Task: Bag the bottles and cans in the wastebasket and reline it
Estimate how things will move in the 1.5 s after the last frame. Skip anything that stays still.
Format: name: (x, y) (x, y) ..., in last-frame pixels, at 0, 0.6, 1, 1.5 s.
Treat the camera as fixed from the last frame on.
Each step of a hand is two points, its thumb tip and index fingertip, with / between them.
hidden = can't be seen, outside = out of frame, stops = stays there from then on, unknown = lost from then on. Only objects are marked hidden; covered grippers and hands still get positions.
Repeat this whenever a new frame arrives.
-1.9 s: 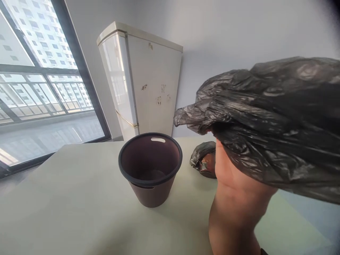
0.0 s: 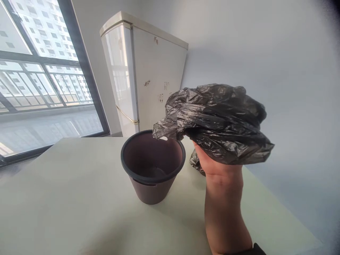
empty black bin liner: (215, 122) (163, 129) (154, 124) (149, 119)
right hand: (213, 118)/(200, 120) (175, 130)/(171, 110) (196, 125)/(194, 120) (205, 129)/(202, 101)

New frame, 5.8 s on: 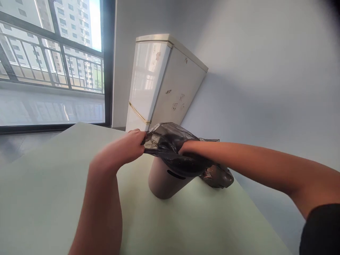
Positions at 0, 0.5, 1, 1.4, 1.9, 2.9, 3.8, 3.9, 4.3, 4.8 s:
empty black bin liner: (173, 145) (179, 147) (181, 152) (179, 156) (175, 163) (130, 127) (159, 126) (166, 128) (207, 137) (217, 145)
purple wastebasket: (169, 177) (169, 177) (169, 177) (169, 177) (169, 177) (130, 145) (157, 144) (164, 147) (202, 151) (206, 154)
left hand: (139, 148)/(144, 149) (143, 163)/(146, 158) (137, 178)/(145, 173) (151, 174)/(151, 174) (143, 166)/(144, 160) (142, 181)/(137, 180) (141, 174)/(135, 173) stops

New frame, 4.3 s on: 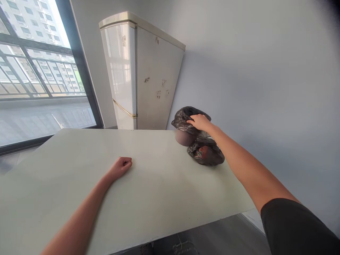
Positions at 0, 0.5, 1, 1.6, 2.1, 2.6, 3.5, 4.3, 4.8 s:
empty black bin liner: (189, 119) (197, 125) stops
filled black trash bag: (206, 152) (206, 152) (202, 166) (153, 164) (154, 164) (149, 160) (151, 155) (145, 156) (146, 160)
left hand: (131, 164)/(124, 164) (131, 164)/(124, 164) (131, 164)/(124, 164) (139, 161)/(141, 154) (145, 169)/(146, 166) (132, 158)/(133, 159) (132, 156)/(134, 157) (121, 152)/(124, 154) (112, 152)/(114, 152)
right hand: (187, 121)/(191, 123) (223, 116)/(219, 120) (207, 160)/(208, 160) (165, 151)/(163, 156) (164, 164)/(162, 164) (160, 167)/(159, 167) (175, 148)/(173, 149) (162, 162)/(157, 164) (173, 157)/(167, 157)

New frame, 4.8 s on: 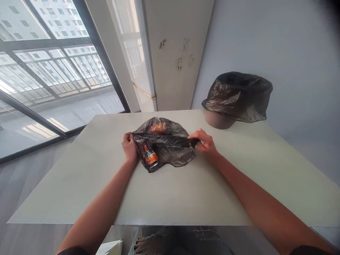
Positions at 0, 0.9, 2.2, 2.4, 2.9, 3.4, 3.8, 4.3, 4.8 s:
filled black trash bag: (164, 144) (170, 147) (173, 151) (171, 154) stops
clear bottle with green cap: hidden (171, 146) (181, 149) (169, 137) (164, 132) (156, 121) (123, 119) (100, 127) (100, 126)
left hand: (132, 134)/(134, 135) (141, 136)/(143, 135) (144, 138)/(148, 135) (146, 141)/(145, 131) (151, 143)/(142, 129) (148, 138)/(143, 128) (127, 132)/(120, 129) (113, 138)/(102, 138) (112, 138)/(100, 138)
right hand: (197, 141)/(190, 141) (192, 146)/(181, 134) (205, 128)/(200, 129) (196, 134)/(195, 130) (193, 139)/(190, 123) (191, 147)/(185, 125) (188, 149)/(180, 133) (185, 151)/(177, 143) (182, 155)/(176, 151)

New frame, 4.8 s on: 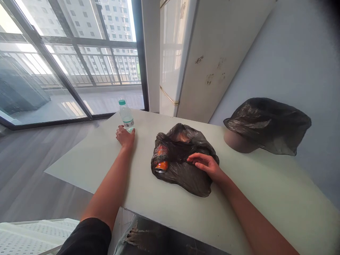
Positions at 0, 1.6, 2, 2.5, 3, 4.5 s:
filled black trash bag: (183, 159) (187, 155) (188, 155) (186, 151) (182, 155) (184, 159)
clear bottle with green cap: hidden hidden hidden (210, 160) hidden (175, 138)
left hand: (133, 130)/(124, 127) (161, 136)/(162, 137) (161, 136)/(161, 138) (161, 136)/(161, 139) (161, 136)/(161, 135) (165, 146)/(161, 130)
right hand: (195, 163)/(189, 158) (207, 152)/(210, 155) (212, 148)/(216, 152) (244, 143)/(233, 147) unknown

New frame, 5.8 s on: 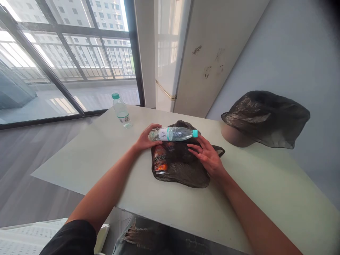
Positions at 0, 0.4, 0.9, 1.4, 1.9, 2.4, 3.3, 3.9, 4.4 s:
filled black trash bag: (181, 157) (181, 157) (181, 157) (181, 157) (181, 157) (181, 157) (182, 152) (183, 149) (184, 149)
clear bottle with green cap: (173, 134) (171, 134) (168, 139) (126, 112) (97, 127) (95, 128) stops
orange soda can: (160, 161) (160, 161) (160, 161) (160, 161) (160, 161) (160, 161) (160, 161) (160, 161) (171, 176)
left hand: (163, 143)/(161, 127) (164, 142)/(162, 127) (164, 142)/(167, 129) (139, 123)/(126, 114) (113, 132)/(95, 128) (112, 130)/(84, 124) (93, 132)/(82, 130) (158, 153)/(161, 151) (160, 159)/(162, 159)
right hand: (199, 153)/(199, 135) (197, 156)/(196, 136) (188, 171)/(184, 146) (192, 161)/(188, 144) (198, 159)/(195, 165) (188, 164)/(193, 168) (191, 161)/(191, 163) (180, 164)/(175, 159) (176, 171)/(168, 171)

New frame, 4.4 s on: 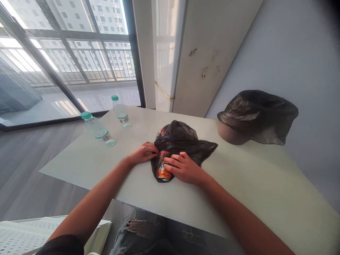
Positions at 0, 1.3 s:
orange soda can: (164, 169) (168, 154)
left hand: (158, 156)/(159, 156) (156, 163)/(163, 148)
right hand: (173, 167)/(164, 167) (175, 165)/(176, 144)

